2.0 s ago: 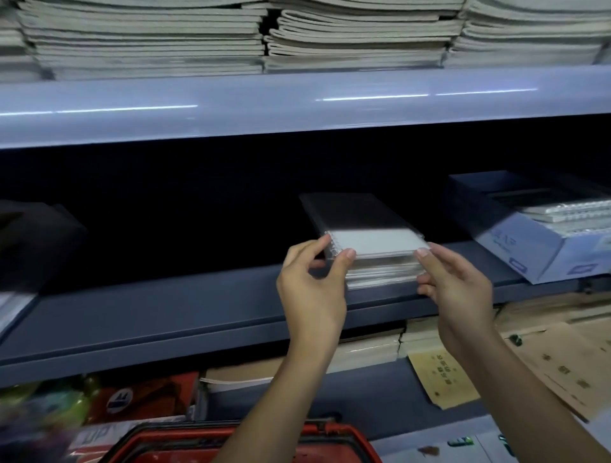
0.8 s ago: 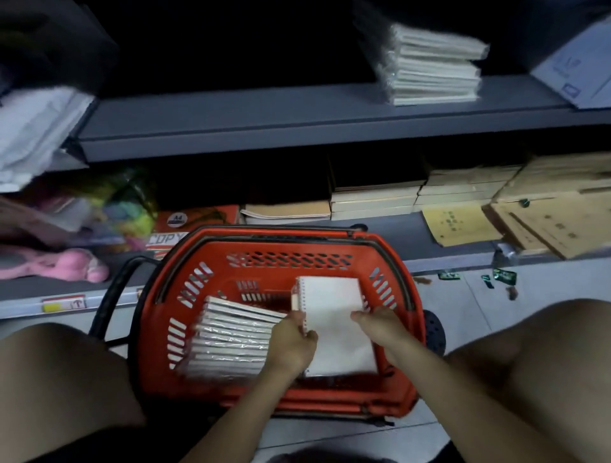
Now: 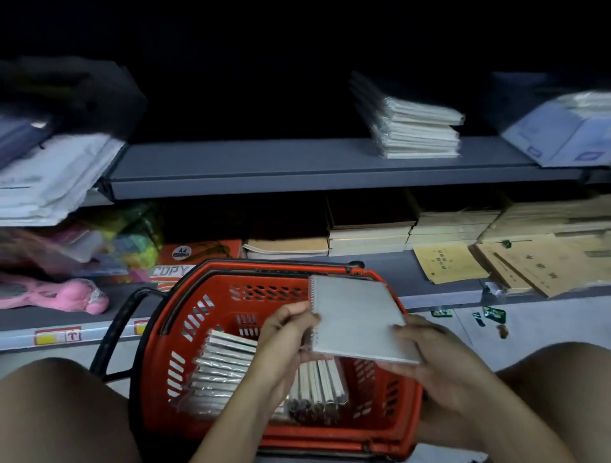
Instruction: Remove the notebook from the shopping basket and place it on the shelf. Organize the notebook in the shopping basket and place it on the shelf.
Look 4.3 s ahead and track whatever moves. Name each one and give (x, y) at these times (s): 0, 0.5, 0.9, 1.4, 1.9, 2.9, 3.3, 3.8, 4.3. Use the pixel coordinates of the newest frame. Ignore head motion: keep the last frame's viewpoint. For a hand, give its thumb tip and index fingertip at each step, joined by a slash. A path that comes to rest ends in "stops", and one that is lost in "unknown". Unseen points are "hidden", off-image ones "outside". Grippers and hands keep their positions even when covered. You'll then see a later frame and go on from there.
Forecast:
white spiral notebook: (358, 319) (406, 229) (429, 141) (412, 99) (413, 87) (423, 90) stops
wrapped spiral notebook with small black mark: (339, 380) (339, 380) (339, 380) (339, 380) (339, 380) (339, 380) (339, 338) (349, 333) (347, 323)
left hand: (321, 319)/(321, 306) (361, 244)/(351, 209) (398, 142)/(383, 114) (400, 102)/(382, 89) (412, 88)/(405, 80) (307, 320)/(297, 307) (325, 333)/(322, 320) (321, 329)/(320, 319) (309, 337)/(307, 327)
right hand: (387, 332)/(379, 323) (456, 246)/(454, 214) (484, 157)/(468, 144) (463, 119)/(467, 119) (466, 95)/(475, 98) (336, 318)/(343, 324) (327, 362)/(335, 345) (351, 355)/(362, 337) (373, 310)/(378, 321)

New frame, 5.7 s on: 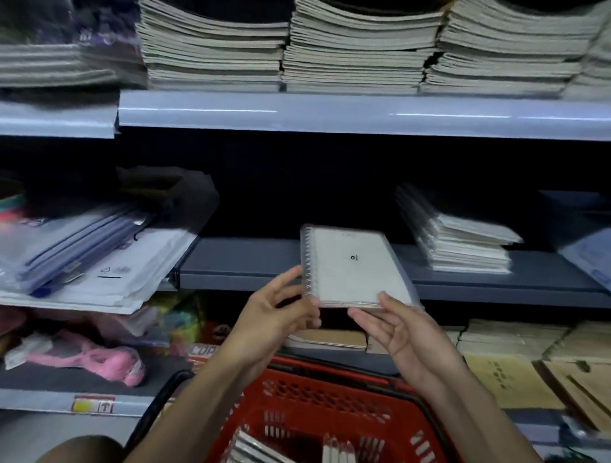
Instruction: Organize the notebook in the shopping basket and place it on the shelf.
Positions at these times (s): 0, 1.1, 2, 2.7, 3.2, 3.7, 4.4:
wrapped spiral notebook with small black mark: (355, 267) (337, 231) (338, 243) stops
wrapped spiral notebook with barcode label: outside outside outside outside (399, 418) (310, 369) (355, 358)
left hand: (319, 298)/(305, 266) (306, 247)/(300, 241) (323, 426)/(328, 417) (320, 446)/(322, 431) (324, 424)/(320, 420) (256, 335)/(316, 344) (312, 376)/(316, 347)
right hand: (376, 294)/(360, 297) (373, 245)/(390, 238) outside outside (446, 420)/(428, 395) (327, 447)/(298, 401) (376, 380)/(371, 367)

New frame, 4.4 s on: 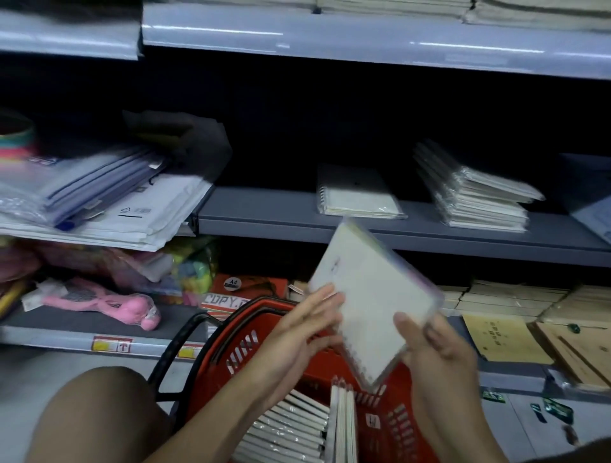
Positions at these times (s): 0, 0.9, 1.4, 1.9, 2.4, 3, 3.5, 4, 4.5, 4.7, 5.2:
wrapped spiral notebook with barcode label: (372, 301) (371, 216) (354, 202) (354, 181) stops
wrapped spiral notebook with barcode label: (351, 425) (351, 425) (351, 425) (351, 425) (351, 425) (354, 430) (378, 442) (407, 399) (377, 319) (360, 284) (350, 263)
left hand: (335, 311)/(336, 288) (334, 234)/(344, 215) (326, 220)/(313, 207) (326, 185)/(316, 178) (326, 244)/(322, 236) (346, 367)/(344, 360) (352, 367)/(349, 369) (333, 395)/(334, 395) (304, 319)/(297, 326) (298, 294)/(303, 271) (301, 265)/(301, 232)
right hand: (398, 315)/(394, 304) (397, 246)/(384, 240) (399, 225)/(406, 223) (398, 192)/(391, 195) (381, 264)/(379, 270) (344, 408)/(360, 411) (384, 413)/(388, 410) (447, 381)/(450, 390) (430, 347)/(422, 336) (405, 335)/(396, 316) (384, 326)/(401, 263)

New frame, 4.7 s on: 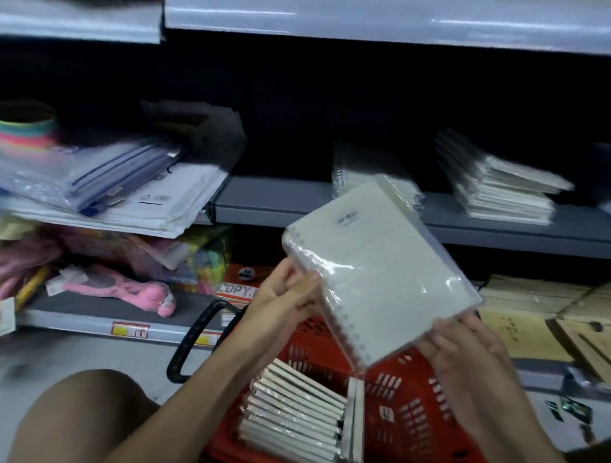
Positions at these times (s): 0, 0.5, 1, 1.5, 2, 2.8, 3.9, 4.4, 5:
wrapped spiral notebook with barcode label: (380, 272) (371, 247) (393, 241) (377, 182) (376, 169) (373, 162) stops
wrapped spiral notebook with barcode label: (359, 420) (359, 420) (359, 420) (359, 420) (359, 420) (359, 420) (374, 405) (394, 428) (428, 388)
left hand: (320, 279)/(324, 258) (323, 250)/(322, 218) (351, 283)/(344, 213) (344, 179)/(336, 171) (345, 185)/(339, 177) (345, 236)/(344, 222) (352, 386)/(358, 367) (340, 386)/(344, 364) (362, 401)/(354, 406)
right hand: (428, 324)/(419, 305) (407, 314)/(425, 251) (427, 309)/(443, 259) (417, 202)/(423, 188) (419, 193)/(428, 189) (414, 257)/(409, 253) (379, 385)/(367, 364) (405, 395)/(412, 389) (498, 355)/(486, 350)

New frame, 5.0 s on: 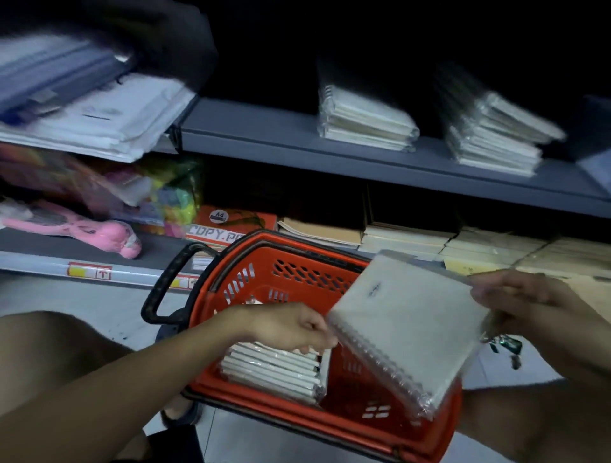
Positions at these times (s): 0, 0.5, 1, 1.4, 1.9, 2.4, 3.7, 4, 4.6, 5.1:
wrapped spiral notebook with barcode label: (409, 327) (388, 224) (392, 186) (409, 123) (390, 108) (381, 78) (389, 88) stops
wrapped spiral notebook with barcode label: (325, 370) (325, 370) (325, 370) (325, 370) (325, 370) (325, 370) (325, 370) (325, 370) (338, 355) (368, 330)
left hand: (337, 340)/(328, 344) (327, 251)/(328, 207) (329, 227)/(323, 165) (357, 159)/(343, 99) (349, 150)/(330, 120) (359, 82)/(342, 77) (339, 152)/(319, 125) (316, 271)/(307, 251) (329, 300)/(325, 284) (317, 317)/(312, 321)
right hand: (475, 296)/(464, 292) (457, 280)/(449, 240) (426, 262)/(430, 218) (441, 192)/(435, 161) (427, 168)/(439, 156) (423, 109)/(429, 111) (437, 173)/(442, 164) (375, 276)/(376, 280) (351, 336)/(333, 317) (394, 326)/(390, 312)

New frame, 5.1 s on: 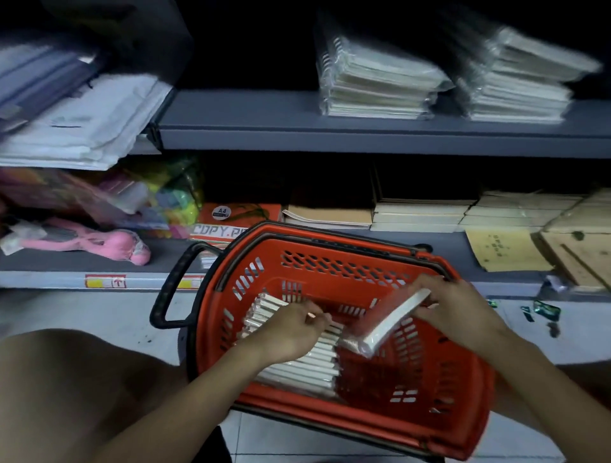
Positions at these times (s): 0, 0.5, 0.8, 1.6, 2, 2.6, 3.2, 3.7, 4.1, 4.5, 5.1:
wrapped spiral notebook with barcode label: (387, 320) (415, 307) (372, 263) (375, 180) (393, 71) (381, 45) (386, 39) stops
white spiral notebook: (315, 304) (315, 304) (315, 304) (315, 304) (315, 304) (315, 304) (315, 304) (315, 304) (314, 308) (325, 312) (299, 329)
left hand: (330, 312)/(326, 316) (352, 308)/(355, 313) (306, 255)/(318, 236) (313, 180)/(304, 143) (335, 39)/(330, 7) (356, 48)/(347, 34) (308, 198)/(308, 188) (288, 287)/(282, 283) (288, 290)/(281, 306) (292, 299)/(293, 302) (252, 336)/(266, 312)
right hand: (415, 312)/(409, 299) (457, 331)/(464, 295) (449, 288)/(460, 244) (450, 215)/(439, 185) (462, 97)/(445, 86) (440, 67)/(455, 58) (385, 225)/(379, 228) (336, 302)/(341, 314) (330, 317)/(331, 331) (348, 328)/(347, 325) (367, 334)/(354, 308)

